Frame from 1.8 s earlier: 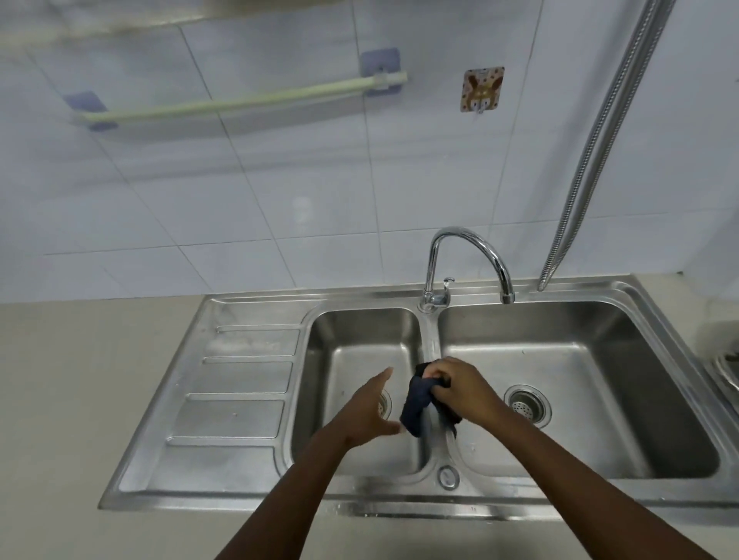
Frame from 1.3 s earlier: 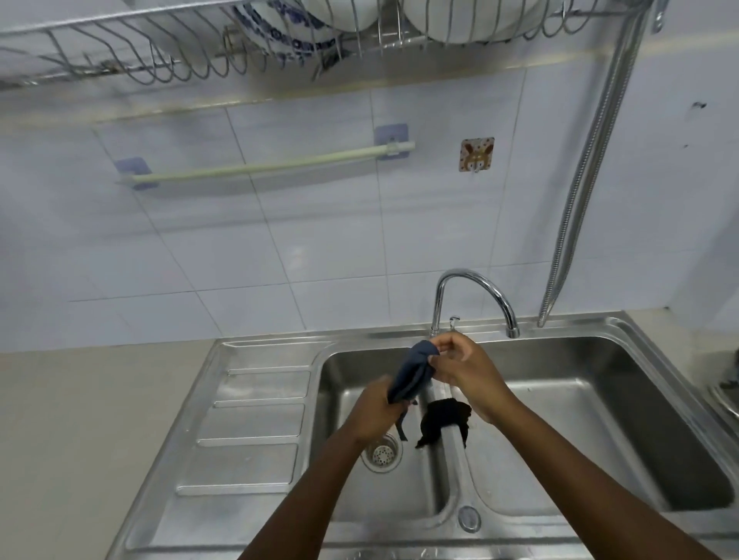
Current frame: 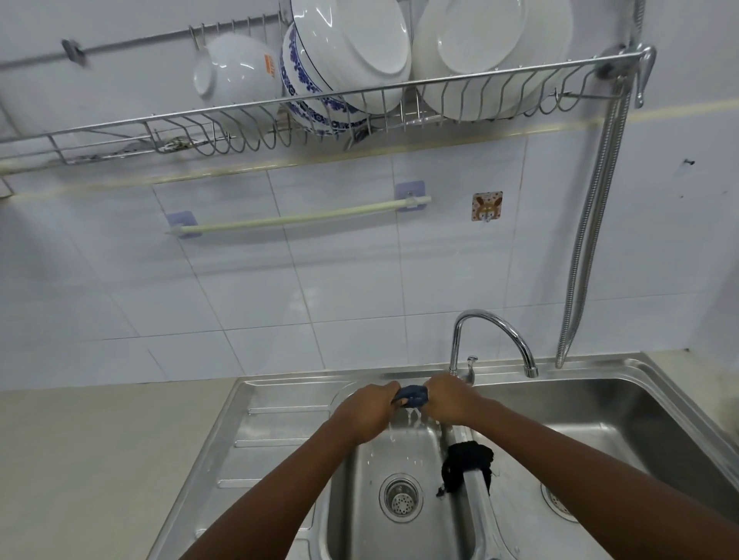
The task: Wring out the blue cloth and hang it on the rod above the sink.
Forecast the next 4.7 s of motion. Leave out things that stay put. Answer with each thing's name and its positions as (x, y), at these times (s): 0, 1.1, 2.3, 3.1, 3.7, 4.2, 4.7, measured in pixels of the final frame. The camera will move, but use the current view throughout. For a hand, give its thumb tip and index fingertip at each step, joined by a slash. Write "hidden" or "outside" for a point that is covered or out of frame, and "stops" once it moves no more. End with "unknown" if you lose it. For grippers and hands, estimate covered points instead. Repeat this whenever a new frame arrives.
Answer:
blue cloth: (410, 396) (406, 380) (398, 384) (410, 387) (412, 379) stops
left hand: (399, 399)/(392, 402) (388, 386)/(385, 386) (381, 396)/(387, 387) (404, 390)/(397, 387) (385, 336)/(393, 356) (393, 375)/(375, 375) (357, 354)/(352, 361)
right hand: (424, 409)/(434, 413) (413, 388)/(422, 392) (402, 397)/(409, 403) (413, 359)/(410, 365) (442, 343)/(428, 346) (421, 357)/(427, 359) (461, 334)/(451, 350)

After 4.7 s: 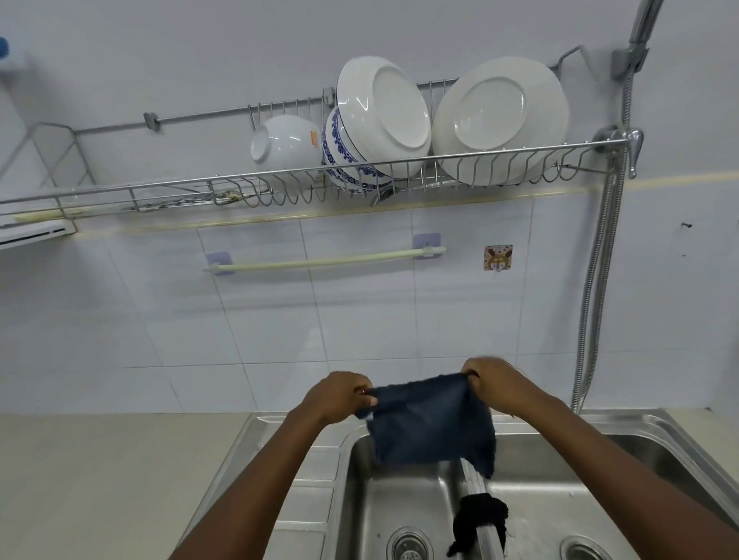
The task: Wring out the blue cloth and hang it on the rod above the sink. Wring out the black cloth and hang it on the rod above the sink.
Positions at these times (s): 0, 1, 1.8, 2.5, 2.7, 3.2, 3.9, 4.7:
blue cloth: (431, 421) (384, 421) (315, 288) (303, 290) (303, 291) (280, 287) (272, 281) (283, 288)
left hand: (374, 391)/(370, 398) (298, 384)/(298, 384) (274, 267)/(278, 260) (251, 262)/(246, 264) (256, 276)/(259, 258) (214, 280)/(225, 266) (295, 295)/(295, 281) (445, 451)/(445, 431)
right hand: (474, 376)/(464, 391) (440, 361)/(438, 365) (352, 253)/(351, 259) (342, 250)/(350, 257) (340, 254)/(350, 261) (325, 259)/(323, 253) (349, 278)/(343, 257) (479, 456)/(471, 439)

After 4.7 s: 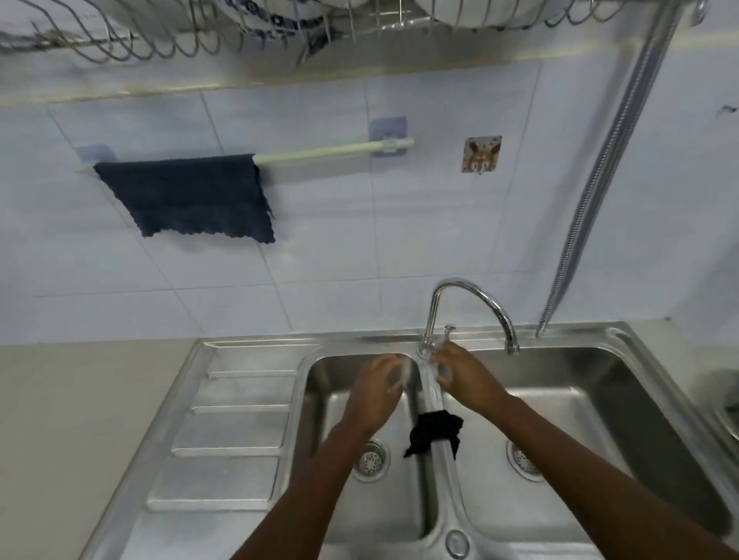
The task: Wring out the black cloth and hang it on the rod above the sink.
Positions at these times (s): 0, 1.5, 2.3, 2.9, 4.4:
black cloth: (435, 430) (412, 379) (386, 375) (382, 367) (370, 354)
left hand: (402, 385)/(403, 363) (403, 395)/(403, 397) (372, 373)/(368, 381) (370, 361)/(373, 373) (365, 350)/(368, 375)
right hand: (438, 385)/(431, 367) (448, 376)/(422, 351) (400, 386)/(402, 367) (394, 376)/(393, 359) (407, 347)/(388, 342)

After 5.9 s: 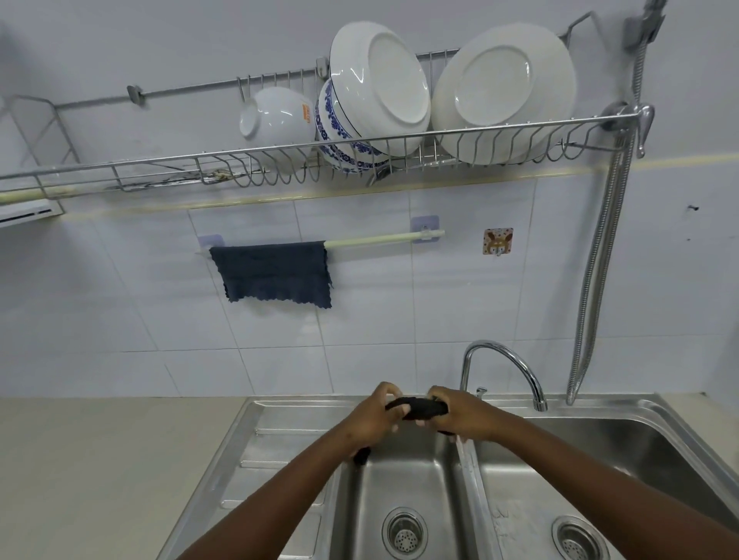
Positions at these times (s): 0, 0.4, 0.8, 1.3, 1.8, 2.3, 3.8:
black cloth: (416, 408) (428, 410) (443, 406) (452, 408) (417, 394) (410, 387) (353, 251)
left hand: (409, 405)/(402, 404) (414, 392)/(415, 394) (400, 377)/(404, 389) (404, 347)/(398, 365) (379, 322)/(387, 326) (328, 342)/(332, 343) (293, 225)/(297, 210)
right hand: (421, 425)/(425, 415) (444, 389)/(448, 402) (455, 364)/(446, 368) (460, 365)/(452, 368) (466, 390)/(478, 390) (485, 359)/(470, 360) (406, 220)/(397, 216)

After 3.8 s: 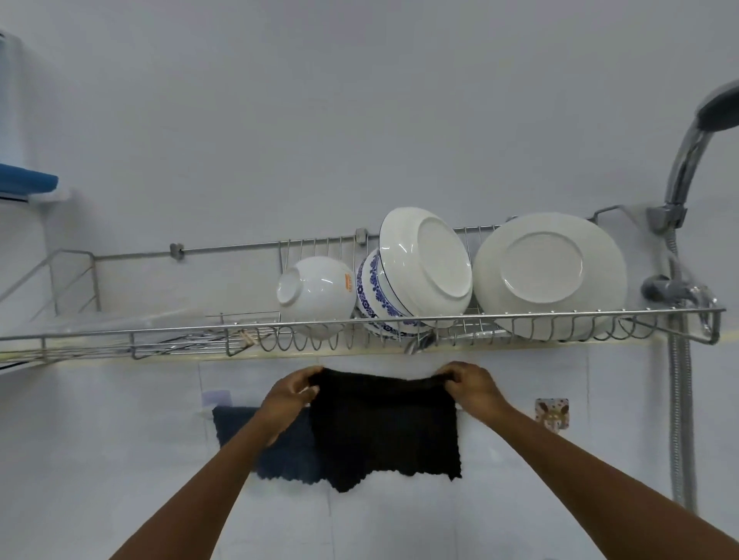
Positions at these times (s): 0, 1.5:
black cloth: (386, 425) (387, 442)
left hand: (316, 390)/(322, 371) (315, 441)/(315, 406)
right hand: (447, 388)/(436, 382) (476, 427)/(472, 425)

